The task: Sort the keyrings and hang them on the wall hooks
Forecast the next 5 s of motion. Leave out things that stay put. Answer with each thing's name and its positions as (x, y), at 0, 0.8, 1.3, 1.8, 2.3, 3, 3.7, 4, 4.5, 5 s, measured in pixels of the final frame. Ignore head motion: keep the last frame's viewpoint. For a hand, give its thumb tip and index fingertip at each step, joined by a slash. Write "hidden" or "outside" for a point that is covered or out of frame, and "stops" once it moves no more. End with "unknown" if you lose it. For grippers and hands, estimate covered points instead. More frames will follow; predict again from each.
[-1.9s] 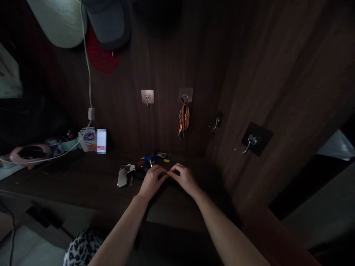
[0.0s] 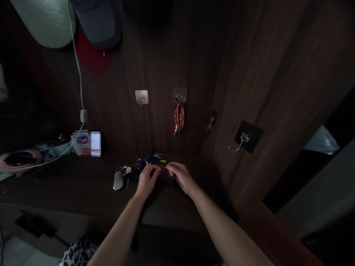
key with red cord: (166, 169) (178, 153) (180, 123) (178, 117) stops
keyring with yellow tag: (162, 160) (162, 160) (162, 160) (162, 160) (162, 160) (162, 160) (162, 160) (162, 160) (162, 160) (170, 170)
left hand: (159, 169)/(160, 171) (163, 173)/(163, 176) (163, 173)/(163, 176) (162, 172)/(163, 176) (162, 173)/(162, 177) (164, 176)/(164, 179) (163, 178)/(166, 178) (163, 179)/(166, 177) (160, 159)/(153, 151) (168, 173)/(168, 165)
right hand: (167, 166)/(167, 169) (181, 146)/(180, 148) (181, 113)/(181, 116) (180, 106)/(180, 106) (183, 125)/(187, 122) (181, 174)/(179, 173) (181, 167)/(179, 167) stops

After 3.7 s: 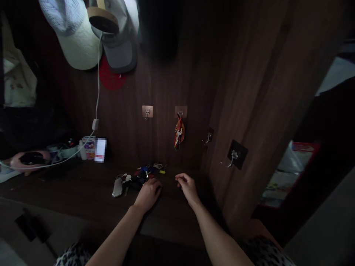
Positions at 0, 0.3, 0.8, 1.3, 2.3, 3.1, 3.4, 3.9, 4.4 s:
blue-headed key bunch: (146, 169) (146, 169) (146, 169) (146, 169) (146, 169) (158, 191) (154, 193) stops
keyring with yellow tag: (161, 171) (161, 171) (161, 171) (167, 180) (184, 182) stops
left hand: (160, 188)/(164, 188) (160, 188)/(164, 187) (159, 169)/(153, 160) (166, 184)/(166, 175) (146, 187)/(148, 180) (155, 186)/(156, 187) (155, 184)/(154, 185) (153, 183)/(153, 184) (155, 184)/(155, 182)
right hand: (179, 178)/(176, 177) (177, 178)/(174, 178) (177, 178)/(175, 179) (178, 179)/(175, 179) (178, 185)/(174, 182) (163, 191)/(158, 183) (156, 195)/(155, 193) (164, 182)/(163, 188) (166, 184)/(165, 187)

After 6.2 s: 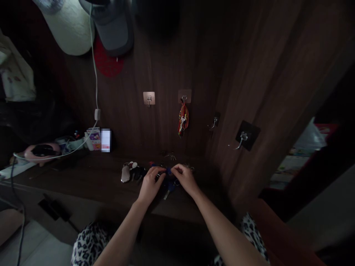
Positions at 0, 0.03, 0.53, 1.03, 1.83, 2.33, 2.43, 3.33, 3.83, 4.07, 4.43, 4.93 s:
blue fob keyring: (168, 172) (168, 172) (166, 172) (153, 151) (149, 110) (150, 113) stops
blue fob keyring with clasp: hidden hidden hidden hidden hidden hidden hidden hidden hidden (161, 165) (166, 165) (170, 165)
left hand: (163, 174)/(166, 171) (164, 174)/(167, 171) (165, 174)/(167, 175) (152, 144)/(154, 145) (150, 109)/(149, 107) (151, 122)/(149, 120) (151, 129)/(150, 127) (152, 162)/(153, 163) (159, 164)/(158, 164) (162, 164)/(160, 164) (165, 164)/(163, 164) (168, 169)/(169, 166)

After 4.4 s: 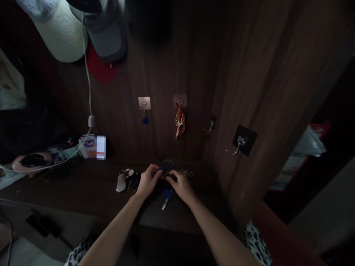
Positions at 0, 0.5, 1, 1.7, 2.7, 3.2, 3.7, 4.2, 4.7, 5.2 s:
blue fob keyring with clasp: (163, 172) (167, 172) (166, 177) (162, 176) (150, 173) (143, 156) (143, 121) (145, 121) stops
left hand: (162, 171)/(160, 172) (165, 177)/(167, 173) (161, 174)/(161, 172) (159, 169)/(158, 170) (150, 165)/(150, 160) (145, 148)/(144, 145) (143, 115)/(140, 113) (145, 119)/(143, 117) (149, 131)/(145, 129) (151, 152)/(148, 149)
right hand: (167, 177)/(166, 177) (171, 171)/(172, 176) (172, 170)/(172, 176) (168, 174)/(166, 172) (168, 176)/(166, 173) (169, 179)/(165, 177) stops

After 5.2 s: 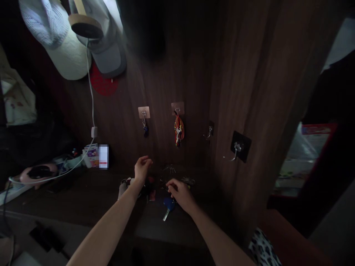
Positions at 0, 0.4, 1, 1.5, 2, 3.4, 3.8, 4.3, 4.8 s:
metal keyring with clasp: hidden hidden (162, 187) (162, 187) (165, 187) (164, 183) (160, 182) (162, 179) (167, 180)
keys with red tag: (152, 195) (152, 195) (152, 195) (156, 195) (161, 195) (159, 194) (166, 190) (167, 191) (159, 202)
left hand: (151, 160)/(148, 157) (147, 171)/(145, 168) (153, 180)/(155, 180) (157, 189)/(158, 190) (161, 182)/(160, 185) (162, 181)/(162, 185) (159, 177)/(158, 181) (158, 177)/(159, 180) (165, 185)/(167, 180)
right hand: (170, 187)/(167, 187) (170, 186)/(167, 187) (176, 184)/(173, 184) (178, 183)/(175, 183) (172, 185)/(168, 183) (172, 180)/(170, 179) (170, 183)/(167, 183) (171, 180)/(169, 184) (170, 181)/(170, 184)

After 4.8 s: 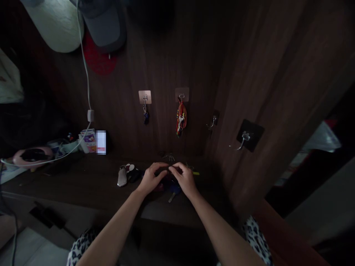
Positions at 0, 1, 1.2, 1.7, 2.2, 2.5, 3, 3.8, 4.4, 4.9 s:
metal keyring with clasp: (168, 167) (168, 166) (161, 163) (156, 161) (157, 161) (156, 161) (156, 160) (151, 159) stops
keys with red tag: (160, 187) (161, 185) (163, 184) (168, 179) (167, 176) stops
left hand: (166, 171)/(168, 167) (167, 169)/(167, 169) (161, 165)/(161, 163) (156, 161)/(155, 160) (156, 161)/(157, 159) (154, 160)/(154, 160) (154, 159)/(155, 160) (148, 158)/(148, 158) (148, 158)/(147, 156) (147, 157)/(146, 155)
right hand: (171, 168)/(171, 171) (171, 167)/(168, 165) (164, 176)/(163, 165) (169, 171)/(167, 167) (173, 169)/(168, 167) (172, 168)/(169, 168) (173, 167)/(171, 168) (172, 168)/(171, 167) stops

